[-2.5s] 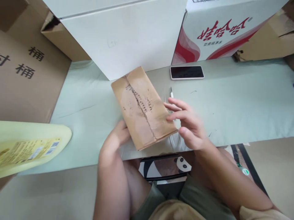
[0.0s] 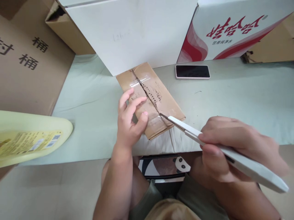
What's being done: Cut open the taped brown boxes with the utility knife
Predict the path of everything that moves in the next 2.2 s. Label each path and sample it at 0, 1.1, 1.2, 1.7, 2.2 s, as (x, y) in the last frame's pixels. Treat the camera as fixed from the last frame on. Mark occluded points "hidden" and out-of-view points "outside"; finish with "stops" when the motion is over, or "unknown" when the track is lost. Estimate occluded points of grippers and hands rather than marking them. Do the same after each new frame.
white utility knife: hidden (198, 156) (199, 156) (212, 168) (251, 139)

